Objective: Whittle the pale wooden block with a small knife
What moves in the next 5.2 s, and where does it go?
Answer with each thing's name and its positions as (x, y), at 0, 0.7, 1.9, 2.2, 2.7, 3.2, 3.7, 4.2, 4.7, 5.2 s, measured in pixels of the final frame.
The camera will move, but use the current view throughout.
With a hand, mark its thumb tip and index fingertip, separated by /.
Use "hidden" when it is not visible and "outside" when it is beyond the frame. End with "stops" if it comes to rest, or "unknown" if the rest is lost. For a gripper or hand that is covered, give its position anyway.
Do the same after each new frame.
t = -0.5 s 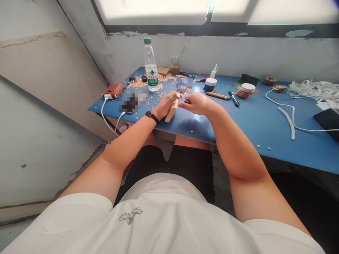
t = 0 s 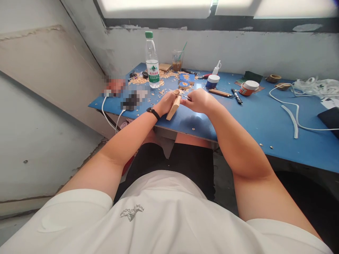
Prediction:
left hand: (181, 88)/(175, 103) (179, 80)/(177, 100) unknown

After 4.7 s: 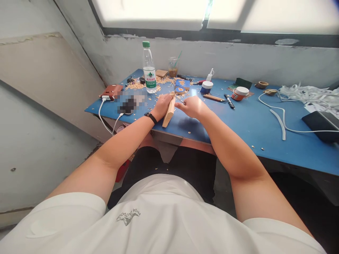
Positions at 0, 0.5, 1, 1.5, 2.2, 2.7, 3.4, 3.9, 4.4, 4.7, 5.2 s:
pale wooden block: (169, 113) (171, 114) (173, 115) (173, 115) (172, 114) (172, 114) (172, 114) (173, 116) (174, 115) (178, 109) (184, 107)
small carving knife: (181, 101) (181, 102) (183, 103) (183, 104) (183, 102) (185, 104) (181, 104) (182, 105) (180, 104) (187, 101) (195, 97)
left hand: (176, 89)/(170, 103) (181, 91)/(174, 106) (179, 95)/(173, 106) (180, 99)/(173, 109) (179, 99)/(173, 108) unknown
right hand: (174, 103)/(185, 111) (176, 106)/(186, 106) (177, 108)/(190, 107) (172, 110)/(189, 108) (176, 106)/(189, 109) (178, 105)/(188, 112) (175, 108)/(186, 110) (175, 108)/(185, 112) (175, 109)/(183, 112) (177, 104)/(188, 108) (183, 102)/(195, 101)

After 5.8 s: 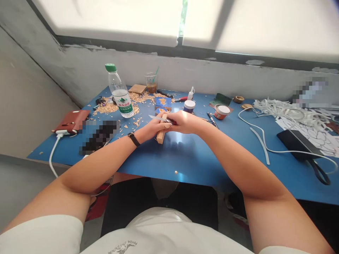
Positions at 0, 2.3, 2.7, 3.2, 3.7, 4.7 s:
small carving knife: (167, 121) (165, 122) (168, 127) stops
left hand: (173, 127)/(167, 120) (171, 128)/(165, 120) (168, 130)/(168, 122) (163, 127)/(169, 123) (163, 126)/(166, 127) (165, 127)/(163, 128)
right hand: (165, 130)/(168, 126) (159, 131)/(164, 129) (162, 131)/(171, 132) (162, 136)/(174, 134) (163, 136)/(179, 135) (164, 134)/(178, 137)

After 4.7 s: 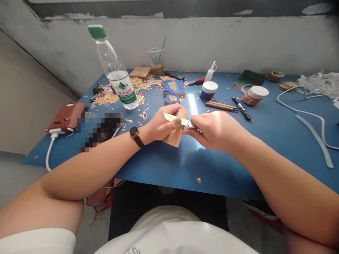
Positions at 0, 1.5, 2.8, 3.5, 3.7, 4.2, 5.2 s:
small carving knife: (185, 122) (184, 118) (184, 121) (185, 116) (187, 115) (185, 121) (192, 110)
left hand: (186, 121)/(178, 121) (190, 113)/(180, 120) (184, 120)/(186, 114) (186, 113)/(181, 117) (185, 110)/(182, 116) (188, 119)/(181, 122) (182, 103)/(172, 119)
right hand: (180, 129)/(198, 132) (178, 123)/(194, 126) (180, 125)/(192, 128) (183, 120)/(193, 124) (184, 118)/(195, 122) (179, 127)/(194, 127) (181, 118)/(200, 122)

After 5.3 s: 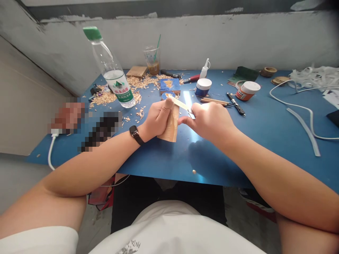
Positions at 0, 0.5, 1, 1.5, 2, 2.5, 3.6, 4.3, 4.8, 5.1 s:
small carving knife: (186, 107) (180, 116) (181, 112) (183, 109) (182, 114) (181, 115) (184, 112) (183, 112) (181, 110) (182, 109)
left hand: (169, 98)/(166, 116) (179, 112)/(179, 116) (182, 107)/(178, 115) (182, 99)/(172, 114) (177, 105)/(177, 116) (181, 112)/(178, 119) (182, 103)/(176, 116) (182, 107)/(181, 116) (181, 103)/(179, 113) (183, 102)/(177, 113)
right hand: (174, 115)/(196, 118) (176, 123)/(186, 124) (181, 118)/(191, 121) (181, 114)/(194, 119) (176, 123)/(191, 124) (179, 123)/(190, 125) (186, 119)/(195, 123) (178, 120)/(192, 119) (187, 115)/(193, 118) (193, 115)/(194, 119)

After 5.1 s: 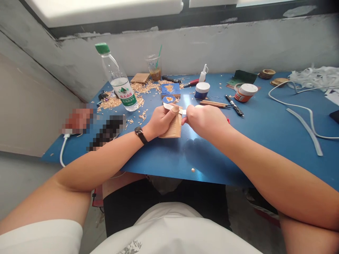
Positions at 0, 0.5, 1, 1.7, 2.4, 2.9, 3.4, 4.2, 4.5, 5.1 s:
left hand: (181, 104)/(178, 115) (178, 110)/(181, 119) (177, 109)/(180, 117) (172, 97)/(171, 114) (180, 116)/(180, 118) (178, 116)/(183, 114) (179, 112)/(182, 113) (179, 108)/(176, 121) (178, 105)/(174, 120) (178, 104)/(173, 120)
right hand: (192, 117)/(194, 120) (177, 124)/(190, 122) (181, 119)/(193, 119) (182, 114)/(198, 118) (176, 124)/(188, 122) (176, 127)/(185, 124) (176, 125)/(185, 121) (174, 124)/(186, 126) (173, 124)/(187, 128) (171, 119)/(192, 125)

